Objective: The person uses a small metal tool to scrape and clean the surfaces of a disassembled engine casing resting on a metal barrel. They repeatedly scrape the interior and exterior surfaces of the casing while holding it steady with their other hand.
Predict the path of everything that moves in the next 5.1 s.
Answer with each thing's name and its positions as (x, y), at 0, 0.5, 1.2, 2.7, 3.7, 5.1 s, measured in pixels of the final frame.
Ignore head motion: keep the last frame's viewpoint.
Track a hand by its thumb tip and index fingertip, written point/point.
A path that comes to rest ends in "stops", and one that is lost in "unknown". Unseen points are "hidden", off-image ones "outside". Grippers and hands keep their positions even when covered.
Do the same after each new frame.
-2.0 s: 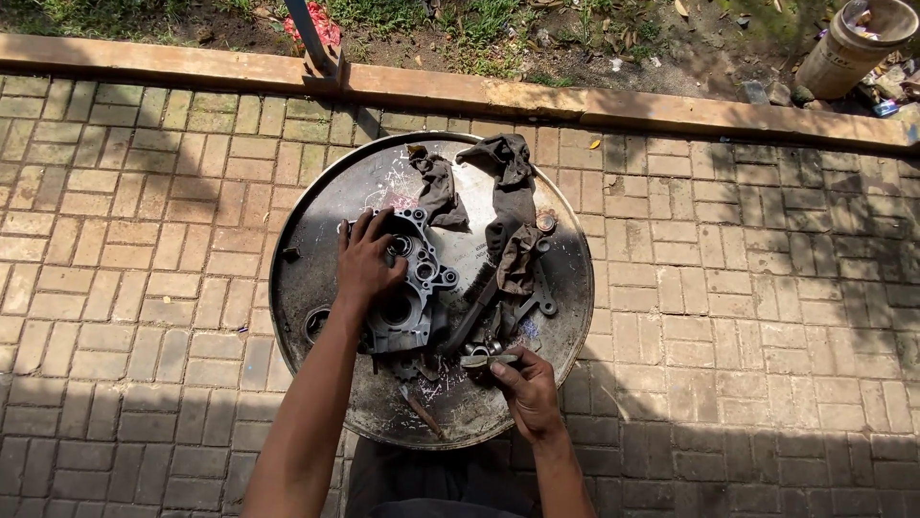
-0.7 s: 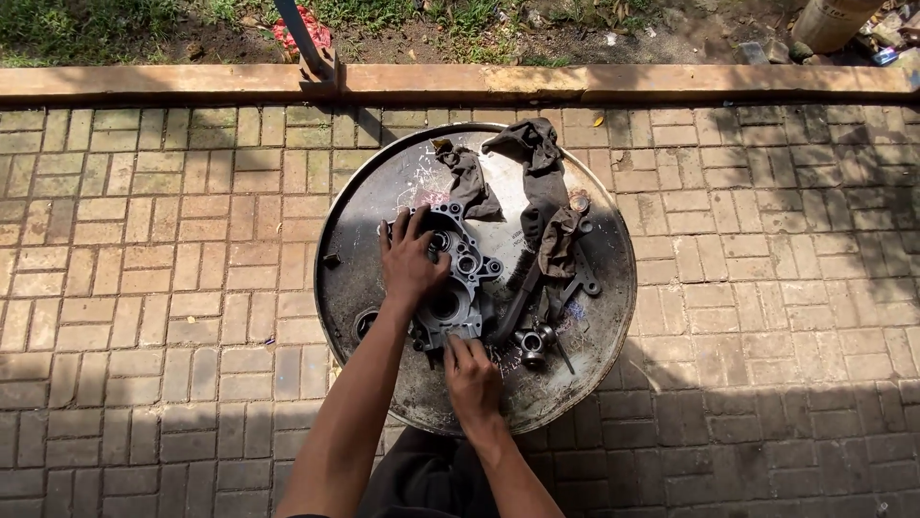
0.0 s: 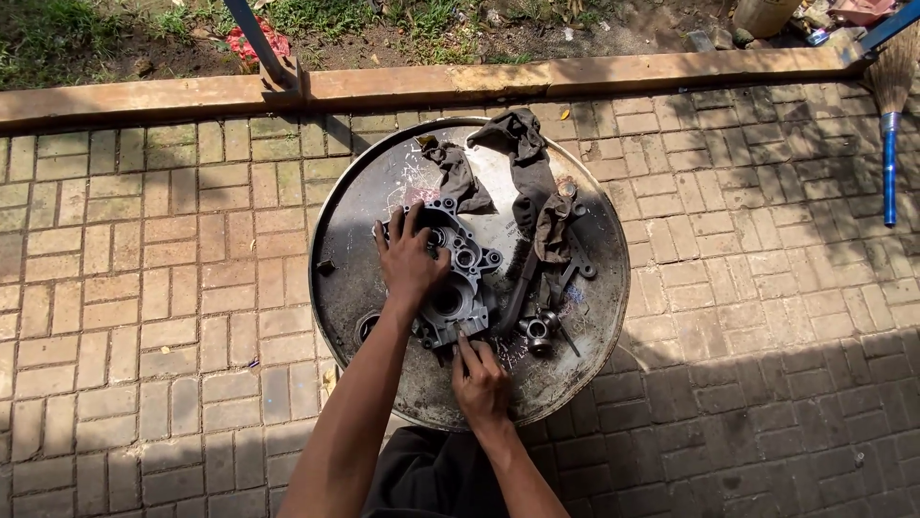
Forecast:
small flat metal scraper: (461, 340) (458, 339) (455, 327) (463, 338) (459, 337) (483, 331)
right hand: (458, 354)/(461, 335) (457, 361)/(457, 334) (465, 358)/(455, 328) (466, 366)/(456, 334) (467, 364)/(450, 341) (495, 354)/(484, 335)

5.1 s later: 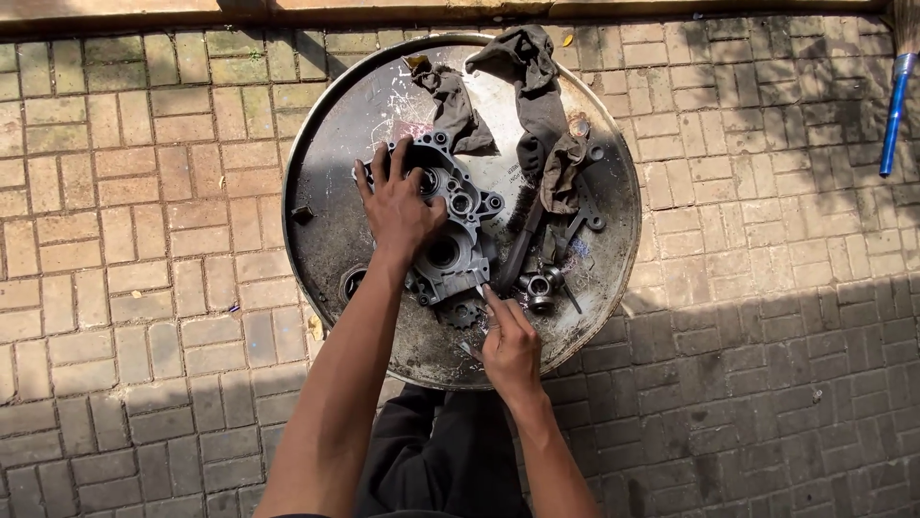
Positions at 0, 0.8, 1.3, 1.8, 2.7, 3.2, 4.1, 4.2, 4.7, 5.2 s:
small flat metal scraper: (483, 289) (464, 299) (451, 286) (446, 283) (456, 287) (450, 284) (452, 283) (453, 295) (454, 285) (456, 279)
right hand: (496, 315)/(484, 294) (464, 316)/(459, 301) (452, 310)/(444, 290) (452, 308)/(439, 287) (455, 316)/(462, 281) (461, 326)/(447, 295) (458, 341)/(450, 287) (460, 346)/(452, 293) (470, 339)/(457, 285) (474, 328)/(464, 276)

